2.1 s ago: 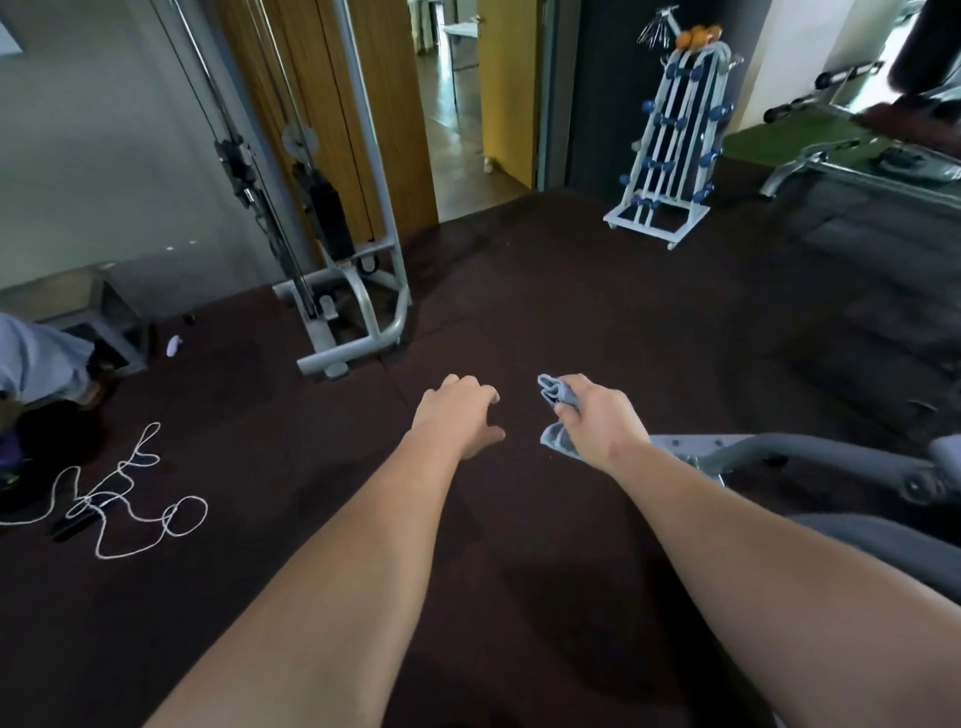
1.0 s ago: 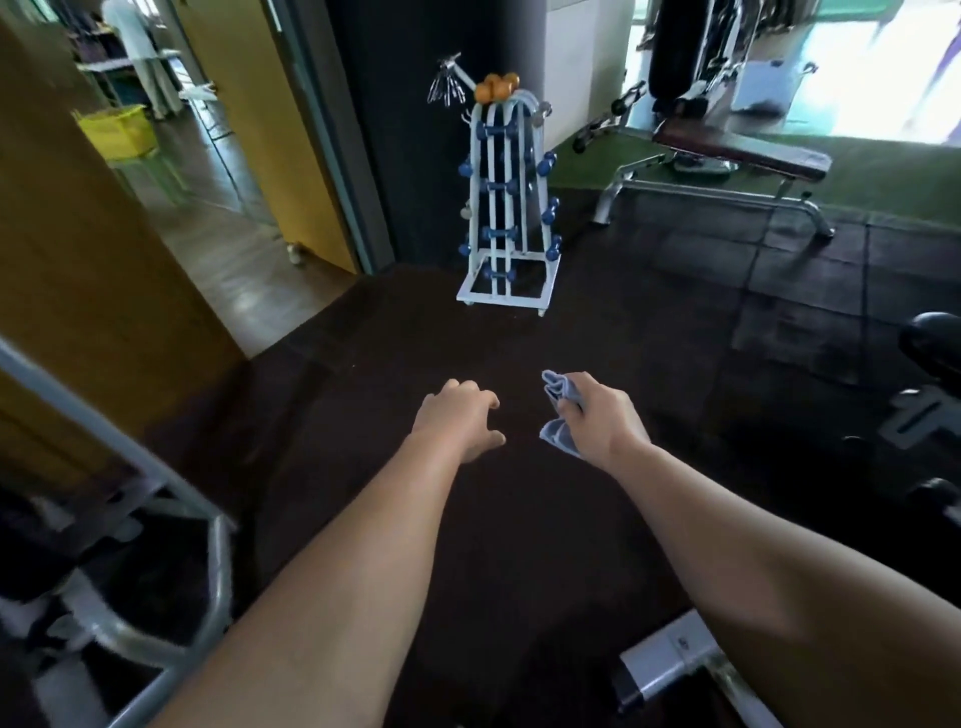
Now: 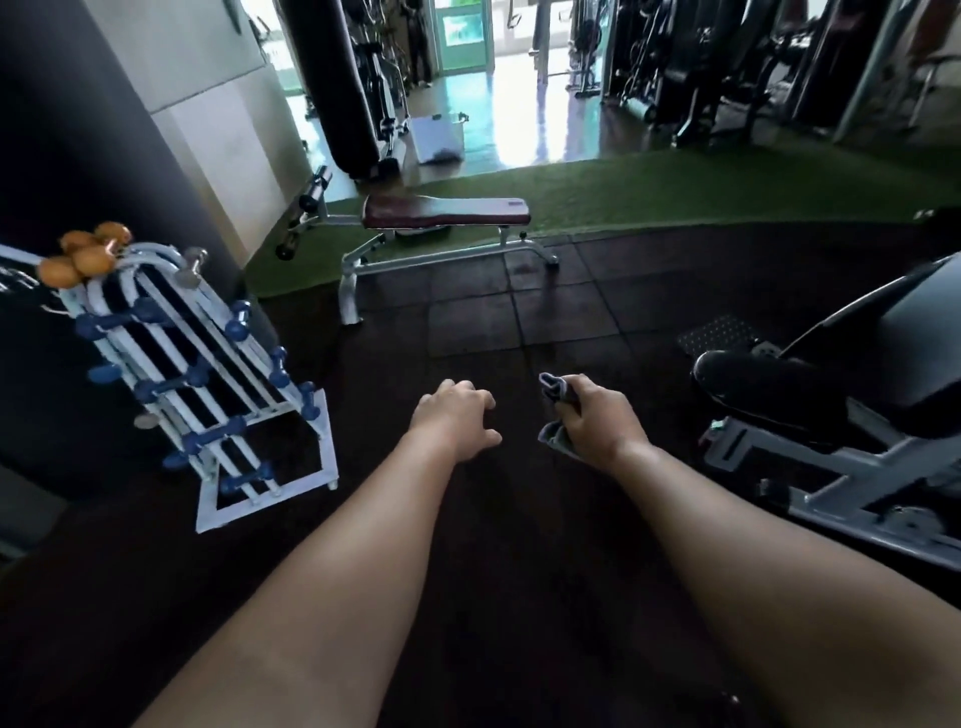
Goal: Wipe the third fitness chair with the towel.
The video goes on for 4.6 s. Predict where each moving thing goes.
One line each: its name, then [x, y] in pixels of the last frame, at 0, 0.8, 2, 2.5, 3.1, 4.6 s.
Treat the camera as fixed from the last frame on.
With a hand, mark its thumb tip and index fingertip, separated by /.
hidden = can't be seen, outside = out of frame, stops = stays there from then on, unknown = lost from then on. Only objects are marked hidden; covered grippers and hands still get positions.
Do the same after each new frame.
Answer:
small gray towel: [557, 413] [678, 240] [798, 322] [765, 385] [770, 382] [749, 383]
left hand: [500, 432]/[493, 401] [631, 244]/[636, 231] [773, 305]/[791, 311] [774, 362]/[800, 362] stops
right hand: [561, 404]/[557, 387] [681, 233]/[681, 229] [813, 325]/[807, 324] [753, 370]/[780, 387] [765, 366]/[791, 382] [750, 373]/[775, 385]

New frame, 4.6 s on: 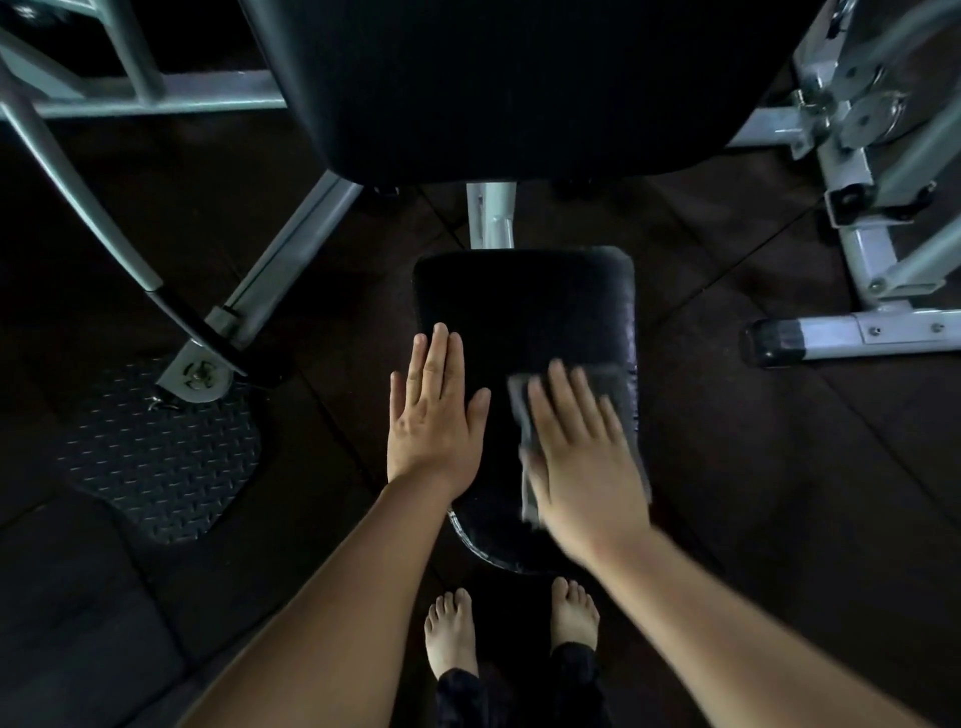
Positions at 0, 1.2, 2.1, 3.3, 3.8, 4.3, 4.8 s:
small gray towel: [578, 438] [493, 370] [495, 366] [508, 469] [529, 472] [562, 474] [559, 437]
left hand: [479, 388]/[444, 335] [431, 390]/[413, 332] [432, 439]/[418, 377] [449, 502]/[432, 437] [451, 502]/[433, 434] stops
right hand: [530, 441]/[542, 381] [447, 385]/[439, 332] [449, 371]/[453, 314] [462, 477]/[466, 418] [493, 475]/[493, 416] [524, 479]/[521, 419] [530, 455]/[519, 395]

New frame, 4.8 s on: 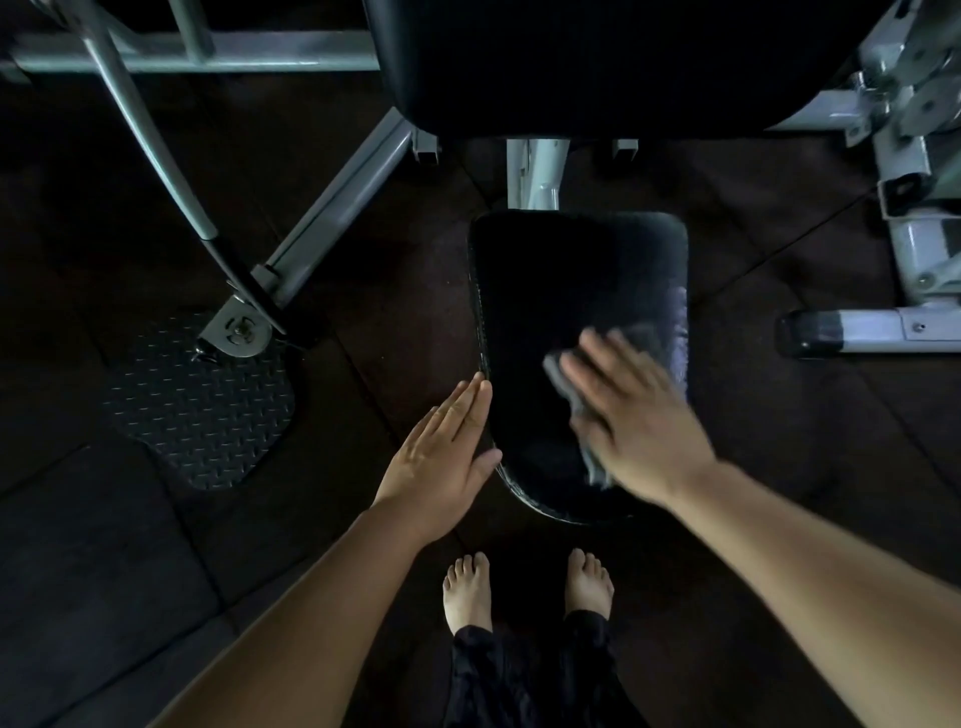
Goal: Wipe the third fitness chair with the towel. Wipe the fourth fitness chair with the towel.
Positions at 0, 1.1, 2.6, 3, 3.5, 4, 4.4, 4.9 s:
small gray towel: [607, 396] [542, 383] hidden hidden hidden hidden outside outside
left hand: [496, 449]/[482, 380] [475, 454]/[462, 382] unknown
right hand: [577, 412]/[568, 355] [543, 383]/[526, 336] unknown

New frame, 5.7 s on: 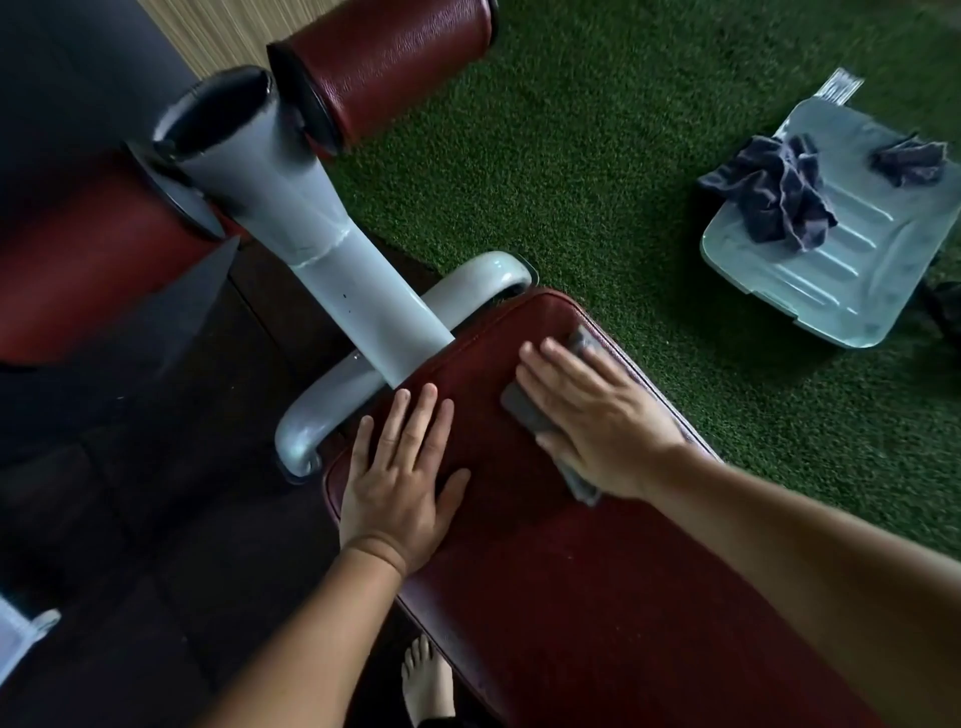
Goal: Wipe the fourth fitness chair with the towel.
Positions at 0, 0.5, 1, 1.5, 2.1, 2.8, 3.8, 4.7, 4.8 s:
small gray towel: [565, 411] [589, 410] [642, 498] [590, 490] [497, 460] [397, 491] [410, 525] [506, 635] [489, 599]
left hand: [456, 466]/[435, 402] [458, 468]/[437, 403] [456, 468]/[436, 402] [455, 468]/[432, 401] [385, 566]/[333, 510] [393, 601]/[345, 545] [433, 652]/[385, 599] [491, 715]/[436, 659] [497, 715]/[444, 660]
right hand: [539, 431]/[526, 364] [561, 422]/[559, 353] [612, 498]/[630, 430] [557, 491]/[568, 422] [463, 470]/[453, 404] [355, 509]/[342, 442] [370, 545]/[348, 484] [465, 652]/[443, 584] [446, 610]/[427, 544]

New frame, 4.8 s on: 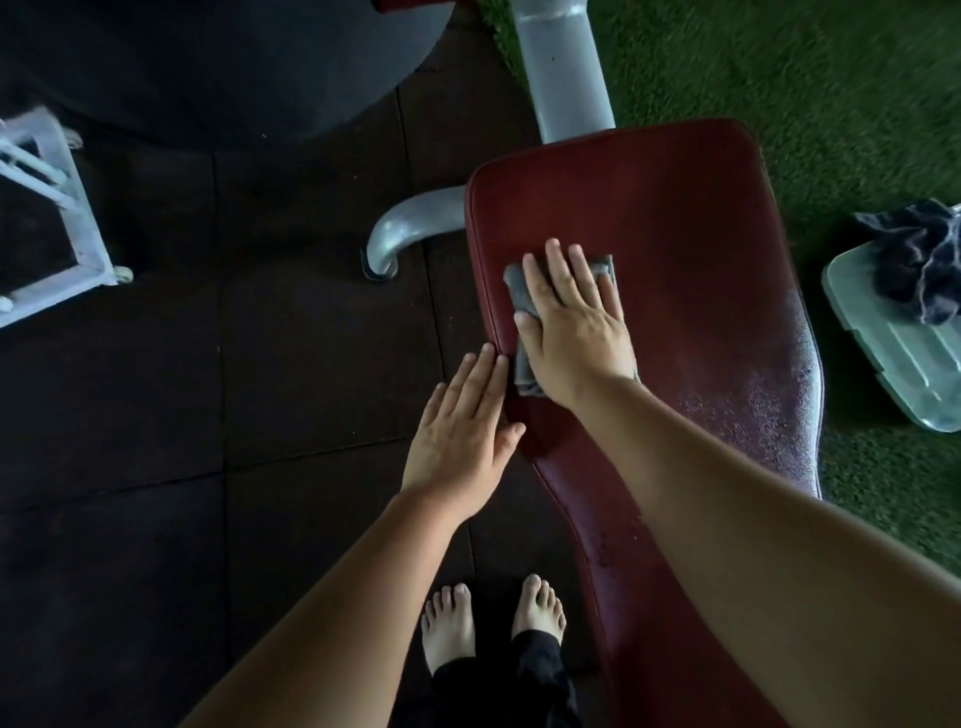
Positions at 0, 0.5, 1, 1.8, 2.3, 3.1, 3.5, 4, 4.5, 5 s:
small gray towel: [563, 324] [704, 350] [750, 360] [660, 353] [638, 457] [774, 466] [790, 641] [799, 688] outside outside
left hand: [516, 422]/[497, 357] [522, 424]/[499, 359] [523, 424]/[499, 356] [533, 407]/[518, 345] [584, 394]/[597, 338] [662, 446]/[689, 394] [683, 476]/[724, 430] [704, 509]/[757, 481] [705, 510]/[758, 480] [722, 549]/[773, 514]
right hand: [526, 310]/[538, 254] [665, 328]/[698, 279] [708, 339]/[743, 287] [618, 341]/[644, 286] [600, 431]/[644, 385] [755, 428]/[813, 403] [765, 596]/[824, 581] [801, 641]/[857, 651] [716, 692]/[776, 715] outside

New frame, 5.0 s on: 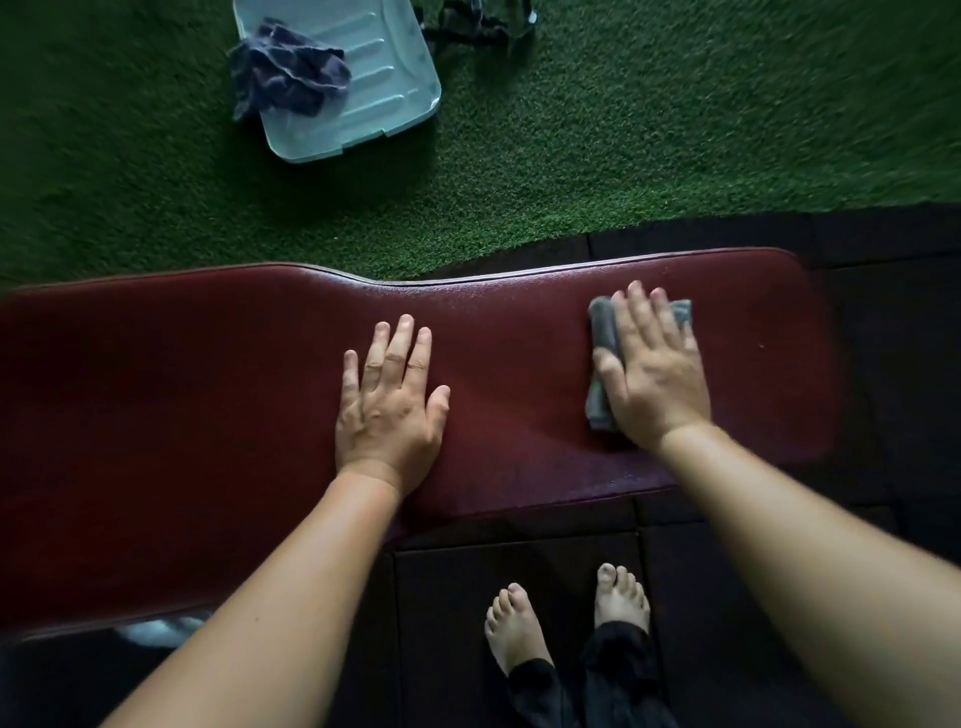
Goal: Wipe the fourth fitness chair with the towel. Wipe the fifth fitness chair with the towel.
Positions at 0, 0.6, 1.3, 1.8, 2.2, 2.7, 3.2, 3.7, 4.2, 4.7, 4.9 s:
small gray towel: [637, 363] [704, 304] [715, 297] [787, 407] [731, 400] [691, 374] [569, 324] [526, 386] outside hidden hidden
left hand: [440, 388]/[418, 330] [524, 345]/[503, 288] [591, 327]/[578, 273] [589, 327]/[577, 273] [588, 332]/[575, 278] [534, 352]/[522, 298] [454, 385]/[441, 329] [457, 399]/[445, 330] [798, 323]/[747, 196] unknown
right hand: [598, 353]/[618, 301] [666, 286]/[689, 245] [682, 275]/[713, 241] [745, 392]/[781, 347] [695, 379]/[741, 341] [659, 356]/[705, 318] [523, 311]/[557, 258] [534, 391]/[504, 338] outside unknown

